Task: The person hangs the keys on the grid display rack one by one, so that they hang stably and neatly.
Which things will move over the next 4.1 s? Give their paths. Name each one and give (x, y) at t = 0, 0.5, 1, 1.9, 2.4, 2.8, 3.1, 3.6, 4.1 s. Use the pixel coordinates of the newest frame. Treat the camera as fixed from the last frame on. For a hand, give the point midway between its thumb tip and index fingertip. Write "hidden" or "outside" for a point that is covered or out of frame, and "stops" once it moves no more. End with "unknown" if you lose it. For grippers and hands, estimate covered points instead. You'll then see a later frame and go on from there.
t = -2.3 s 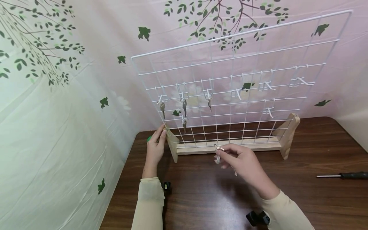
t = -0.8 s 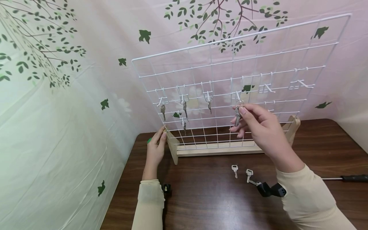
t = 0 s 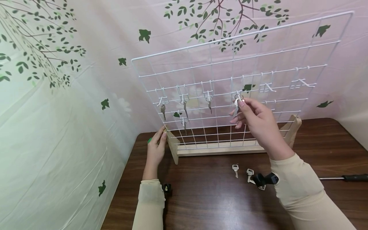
right hand: (239, 103) (246, 105) (248, 128) (239, 172) (239, 173) (239, 173) (239, 173) (238, 173) (232, 167)

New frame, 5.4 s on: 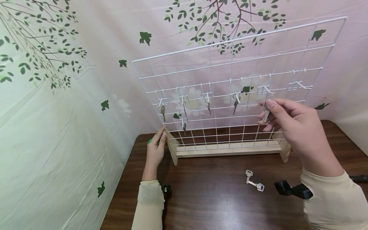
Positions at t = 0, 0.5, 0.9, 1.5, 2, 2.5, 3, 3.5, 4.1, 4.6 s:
silver key with ring: (266, 114) (266, 107) (264, 104) (265, 98) stops
silver key with ring: (248, 175) (248, 175) (248, 175) (248, 175) (248, 175) (249, 174) (249, 175) (248, 176) (249, 180) (250, 183)
right hand: (268, 104) (267, 100) (265, 99) (280, 98) (263, 134) (255, 173) (254, 176) (254, 179) (253, 179) (255, 183)

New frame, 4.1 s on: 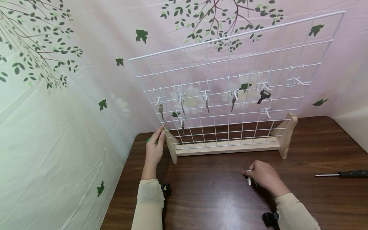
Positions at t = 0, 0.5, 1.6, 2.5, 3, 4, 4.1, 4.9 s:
right hand: (252, 176) (254, 180) (251, 180) (249, 176) (249, 177) (253, 184) (253, 183) (244, 173)

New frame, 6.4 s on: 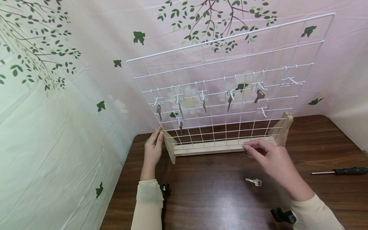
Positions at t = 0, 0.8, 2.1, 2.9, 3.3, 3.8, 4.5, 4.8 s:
silver key with ring: (247, 149) (263, 129) (261, 118) stops
right hand: (249, 148) (272, 123) (272, 117) (264, 185) (265, 182) (260, 180) stops

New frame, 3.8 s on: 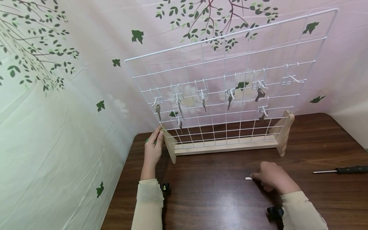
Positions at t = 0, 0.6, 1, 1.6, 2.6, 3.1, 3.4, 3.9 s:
silver key with ring: (251, 177) (252, 179) (252, 179) (250, 180) (247, 162) (292, 109) (316, 86) (314, 86)
right hand: (261, 180) (262, 180) (261, 180) (258, 180) (249, 160) (293, 114) (317, 88) (316, 87)

